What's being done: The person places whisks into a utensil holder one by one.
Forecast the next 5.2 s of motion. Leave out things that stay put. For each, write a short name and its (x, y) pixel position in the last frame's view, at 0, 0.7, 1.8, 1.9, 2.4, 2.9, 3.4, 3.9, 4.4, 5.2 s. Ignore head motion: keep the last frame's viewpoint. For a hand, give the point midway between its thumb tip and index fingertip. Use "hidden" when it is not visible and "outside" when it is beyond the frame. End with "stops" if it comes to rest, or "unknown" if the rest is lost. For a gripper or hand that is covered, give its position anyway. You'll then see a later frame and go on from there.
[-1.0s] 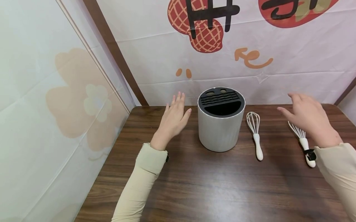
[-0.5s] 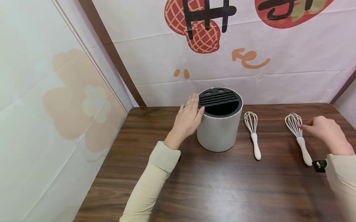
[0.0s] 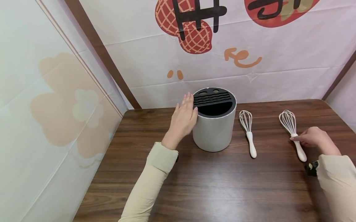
white whisk: (294, 136) (293, 135) (286, 127) (285, 127) (283, 122) (281, 118) (277, 117) (269, 112) (262, 110) (243, 103)
right hand: (288, 143) (282, 140) (279, 131) (278, 130) (276, 127) (273, 123) (269, 121) (260, 117) (253, 114) (234, 108)

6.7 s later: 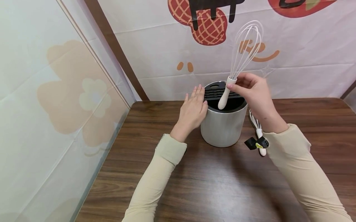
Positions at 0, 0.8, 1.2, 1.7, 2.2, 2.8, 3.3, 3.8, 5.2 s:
white whisk: (231, 80) (220, 97) (219, 101) (218, 105) (214, 104) stops
right hand: (221, 82) (208, 90) (207, 90) (207, 92) (213, 90) (227, 90) (241, 95) (249, 101) (256, 123)

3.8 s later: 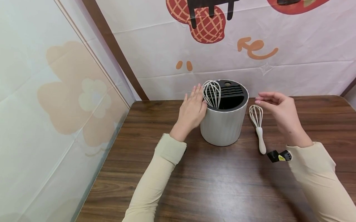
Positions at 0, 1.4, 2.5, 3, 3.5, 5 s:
white whisk: (259, 129) (259, 129) (259, 129) (258, 130) (258, 130) (267, 129)
right hand: (249, 98) (256, 120) (252, 129) (251, 130) (250, 133) (257, 130)

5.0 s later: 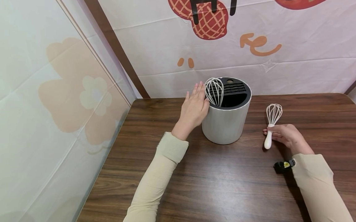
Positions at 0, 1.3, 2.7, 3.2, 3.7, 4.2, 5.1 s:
white whisk: (271, 126) (277, 125) (273, 111) (272, 106) (272, 98) (268, 91) (262, 82)
right hand: (259, 128) (264, 125) (260, 112) (258, 106) (256, 98) (253, 92) (246, 83)

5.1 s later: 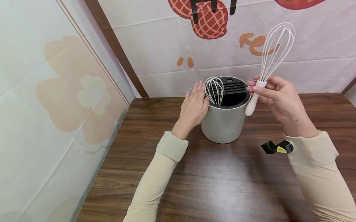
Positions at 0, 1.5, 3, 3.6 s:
white whisk: (261, 83) (255, 74) (243, 92) (242, 96)
right hand: (245, 84) (241, 73) (232, 82) (233, 81)

